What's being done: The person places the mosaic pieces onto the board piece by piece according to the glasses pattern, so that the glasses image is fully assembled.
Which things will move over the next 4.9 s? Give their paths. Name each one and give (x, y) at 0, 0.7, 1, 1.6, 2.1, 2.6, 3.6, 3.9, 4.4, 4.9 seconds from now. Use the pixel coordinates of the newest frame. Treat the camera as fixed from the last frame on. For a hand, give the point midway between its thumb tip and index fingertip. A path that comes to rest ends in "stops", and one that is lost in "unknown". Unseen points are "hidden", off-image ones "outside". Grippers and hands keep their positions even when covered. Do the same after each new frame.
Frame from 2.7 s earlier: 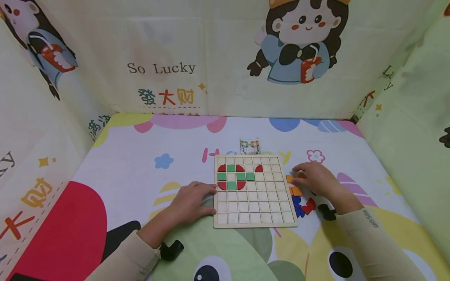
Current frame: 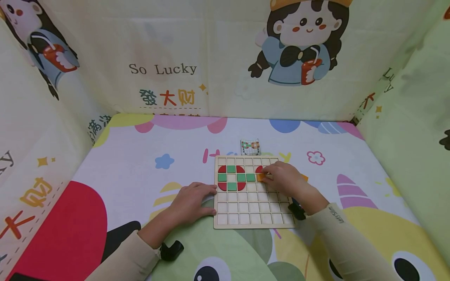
orange square tile: hidden hidden hidden hidden (298, 192) (297, 192) (277, 187) (273, 186) stops
right hand: (263, 179) (262, 179) (273, 173) (292, 186) (299, 195) (299, 196) (280, 191) (277, 188) (274, 189) (285, 183)

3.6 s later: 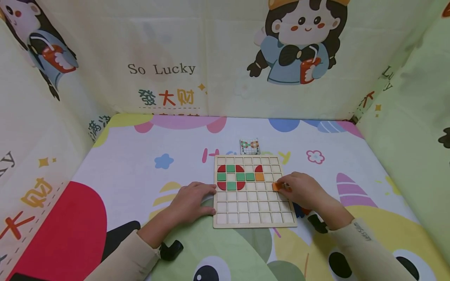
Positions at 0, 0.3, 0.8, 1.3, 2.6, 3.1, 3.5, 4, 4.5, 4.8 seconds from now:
red quarter-circle tile: hidden hidden hidden hidden (309, 198) (307, 196) (304, 195) (302, 192) (287, 185) (274, 185)
right hand: (280, 190) (276, 188) (273, 188) (284, 182) (307, 204) (306, 201) (303, 199) (304, 198) (288, 190) (275, 189)

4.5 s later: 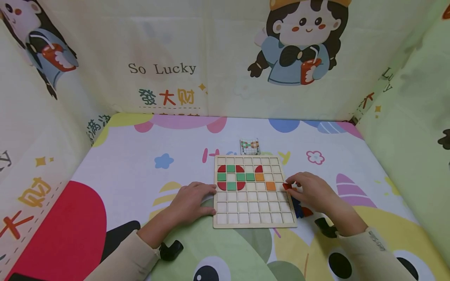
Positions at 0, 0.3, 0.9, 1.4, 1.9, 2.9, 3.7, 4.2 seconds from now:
red quarter-circle tile: (287, 186) (275, 185) (261, 185) stops
right hand: (288, 190) (276, 190) (260, 190) (260, 190) (261, 189) (294, 183) stops

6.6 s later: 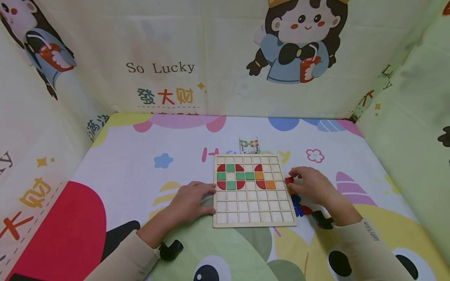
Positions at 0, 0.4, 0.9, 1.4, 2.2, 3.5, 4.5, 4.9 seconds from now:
red quarter-circle tile: (289, 180) (284, 182) (281, 183) stops
orange square tile: hidden hidden hidden hidden (296, 171) (299, 176) (290, 172) (283, 174)
right hand: (290, 182) (284, 185) (281, 186) (280, 186) (294, 177) (301, 178) (292, 175) (285, 176)

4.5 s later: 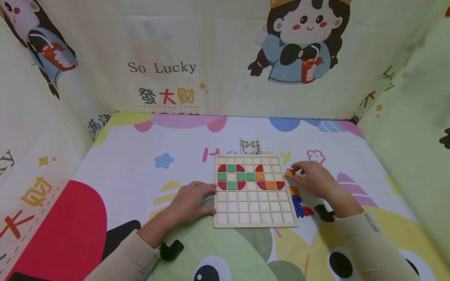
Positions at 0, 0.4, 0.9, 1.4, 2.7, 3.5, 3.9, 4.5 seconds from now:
orange square tile: (290, 173) (284, 174) (280, 176) stops
right hand: (293, 175) (286, 177) (283, 179) (282, 180) (282, 180) (281, 180) (281, 180) (293, 182)

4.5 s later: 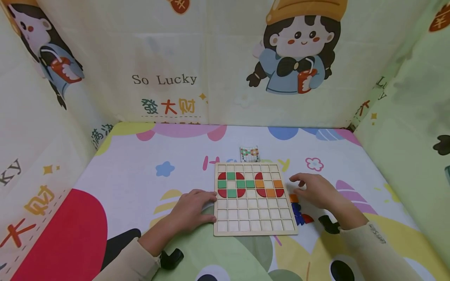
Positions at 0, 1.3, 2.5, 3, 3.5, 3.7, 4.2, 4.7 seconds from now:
red quarter-circle tile: (307, 219) (305, 206) (301, 195) (299, 192) (293, 181) (290, 179) (282, 174) (277, 175)
right hand: (292, 188) (303, 207) (302, 198) (300, 195) (293, 182) (290, 179) (282, 175) (279, 175)

